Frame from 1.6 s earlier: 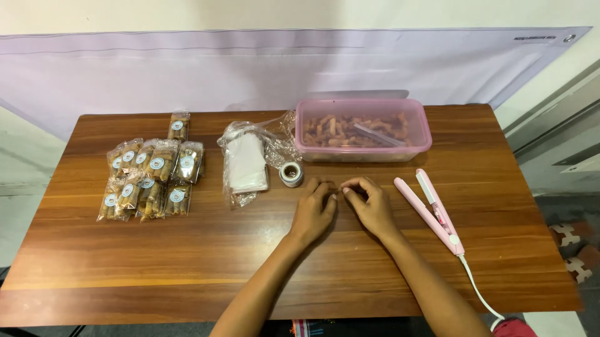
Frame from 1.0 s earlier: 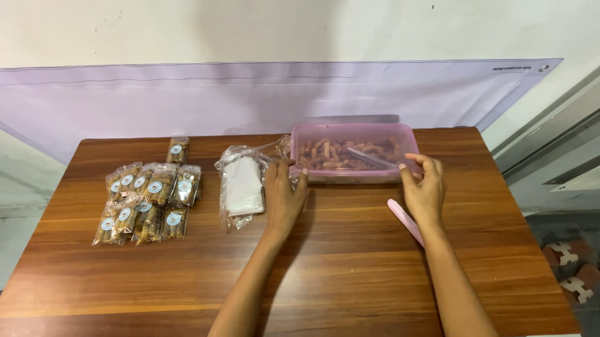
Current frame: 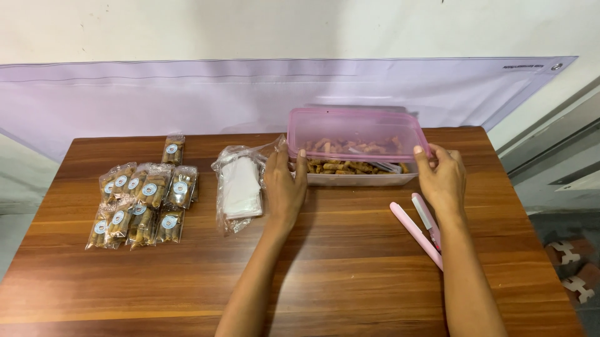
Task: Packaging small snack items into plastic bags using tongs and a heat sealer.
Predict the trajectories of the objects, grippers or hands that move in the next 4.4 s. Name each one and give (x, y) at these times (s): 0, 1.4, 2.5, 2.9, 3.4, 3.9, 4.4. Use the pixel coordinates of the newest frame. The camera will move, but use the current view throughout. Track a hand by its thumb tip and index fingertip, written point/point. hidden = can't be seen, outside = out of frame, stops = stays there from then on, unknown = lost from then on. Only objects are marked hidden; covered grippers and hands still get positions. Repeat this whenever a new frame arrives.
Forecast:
small clear plastic bag: hidden hidden hidden hidden (233, 192) (247, 197) (317, 197)
left hand: (300, 152)/(286, 146) (297, 127)/(287, 126) (246, 186)/(246, 181) (233, 198)/(221, 197) (231, 203)/(213, 196) (239, 198)/(230, 190) (307, 203)/(297, 185)
right hand: (417, 150)/(428, 149) (409, 121)/(414, 123) (306, 166)/(310, 164) (254, 193)/(258, 189) (239, 200)/(249, 191) (248, 191)/(259, 172) (320, 195)/(328, 186)

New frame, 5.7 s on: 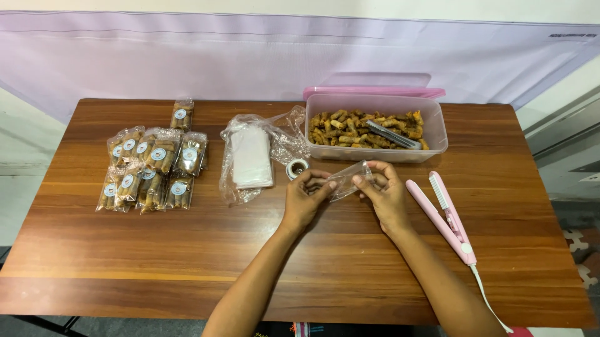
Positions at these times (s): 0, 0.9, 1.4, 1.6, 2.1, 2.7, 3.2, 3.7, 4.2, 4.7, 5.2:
small clear plastic bag: (347, 181) (343, 175) (347, 177) (340, 185) (332, 179) (335, 188) (335, 187) (335, 186) (338, 188) (351, 198) (356, 201)
left hand: (337, 184)/(331, 173) (333, 182)/(321, 166) (344, 192)/(325, 170) (340, 191)/(329, 174) (338, 187)/(322, 166) (332, 181)/(319, 162) (330, 177)/(316, 163) (329, 176)/(317, 162) (337, 183)/(324, 165) (353, 204)/(351, 189) (354, 204)/(352, 201)
right hand: (354, 177)/(366, 163) (357, 174)/(369, 165) (340, 197)/(347, 180) (347, 205)/(344, 193) (342, 193)/(345, 173) (350, 185)/(350, 172) (358, 187)/(351, 168) (357, 184)/(350, 171) (350, 191)/(354, 176) (350, 196)/(350, 179) (350, 201)/(349, 185)

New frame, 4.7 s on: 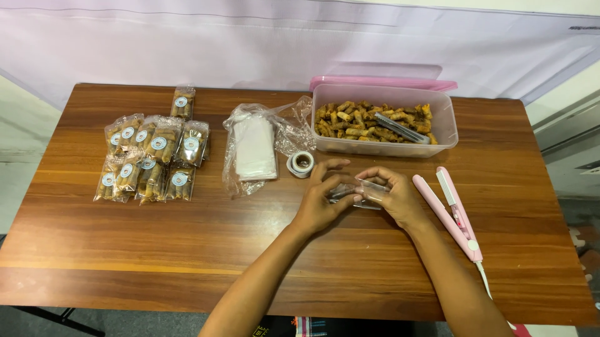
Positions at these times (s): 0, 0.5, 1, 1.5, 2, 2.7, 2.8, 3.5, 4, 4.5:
small clear plastic bag: (358, 193) (363, 196) (367, 199) (365, 194) (367, 194) (365, 191) (366, 191) (366, 195) (367, 194) (375, 197)
left hand: (361, 198)/(359, 183) (363, 198)/(361, 196) (364, 202)/(364, 200) (357, 195)/(354, 191) (362, 195)/(359, 194) (361, 196)/(359, 192) (360, 194)/(357, 190) (363, 198)/(360, 193) (364, 199)/(363, 184) (365, 204)/(367, 191)
right hand: (357, 190)/(358, 173) (356, 196)/(356, 179) (358, 197)/(359, 181) (364, 194)/(361, 176) (368, 188)/(375, 178) (361, 182)/(361, 174) (361, 184)/(361, 174) (364, 195)/(360, 180) (362, 190)/(361, 181) (361, 194)/(362, 187)

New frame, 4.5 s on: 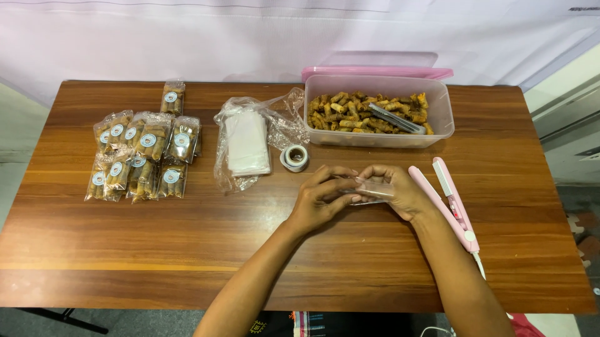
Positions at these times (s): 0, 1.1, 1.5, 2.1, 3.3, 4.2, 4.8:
small clear plastic bag: (369, 190) (365, 187) (358, 166) (363, 151) (358, 157) stops
metal tongs: (397, 119) (397, 119) (397, 119) (396, 119) (411, 124) (426, 112) (436, 122)
left hand: (359, 197)/(360, 185) (358, 190)/(357, 187) (345, 168)/(342, 168) (354, 154)/(350, 153) (352, 159)/(349, 158) stops
right hand: (355, 187)/(357, 180) (364, 180)/(359, 174) (378, 158)/(365, 159) (417, 123)/(415, 116) (423, 117)/(430, 109) (433, 118)/(443, 104) (446, 120)/(455, 111)

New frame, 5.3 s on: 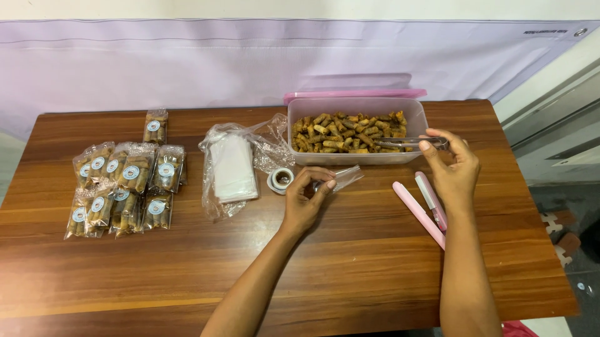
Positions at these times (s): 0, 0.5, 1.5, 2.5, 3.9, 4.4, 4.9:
metal tongs: (412, 142) (408, 144) (424, 169) (386, 168) (379, 167) (385, 165) (409, 151)
small fried snack roll: hidden (367, 144) (377, 184) (335, 181) (324, 184) (332, 182) (331, 177)
left hand: (335, 180)/(332, 180) (336, 181)/(333, 181) (338, 192)/(337, 187) (335, 184)/(292, 142) (324, 178)/(314, 152) (323, 176)/(323, 167) (317, 174)/(320, 169)
right hand: (420, 143)/(427, 132) (422, 141)/(429, 133) (442, 159)/(440, 150) (400, 166)/(402, 149) (400, 159)/(400, 143) (404, 158)/(404, 143) (437, 149)/(436, 136)

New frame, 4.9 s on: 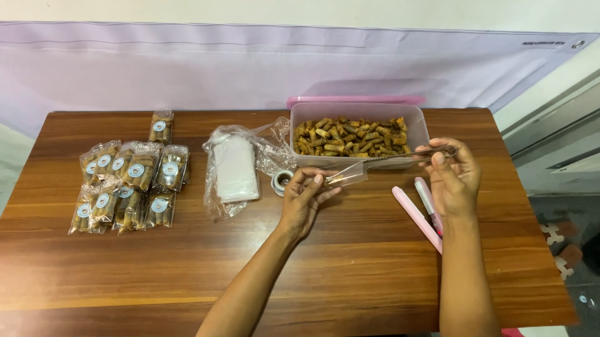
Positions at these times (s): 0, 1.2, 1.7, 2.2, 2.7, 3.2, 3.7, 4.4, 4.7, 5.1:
small clear plastic bag: (341, 177) (341, 177) (341, 179) (341, 175) (339, 176) (338, 175) (335, 170) (329, 165) stops
metal tongs: (409, 155) (386, 165) (378, 168) (427, 135) (425, 126) (424, 128) (402, 151) (384, 161) (377, 163) (372, 166)
small fried snack roll: hidden hidden hidden hidden hidden (389, 136) (363, 144) (348, 149) (345, 151) (340, 153)
right hand: (436, 154)/(435, 141) (402, 160)/(403, 150) (387, 168)/(393, 149) (433, 140)/(443, 131) (428, 125)/(439, 115) (432, 124)/(440, 120) (419, 155)/(425, 154) (400, 169)/(404, 166) (394, 172)/(396, 169) (389, 174)/(390, 171)

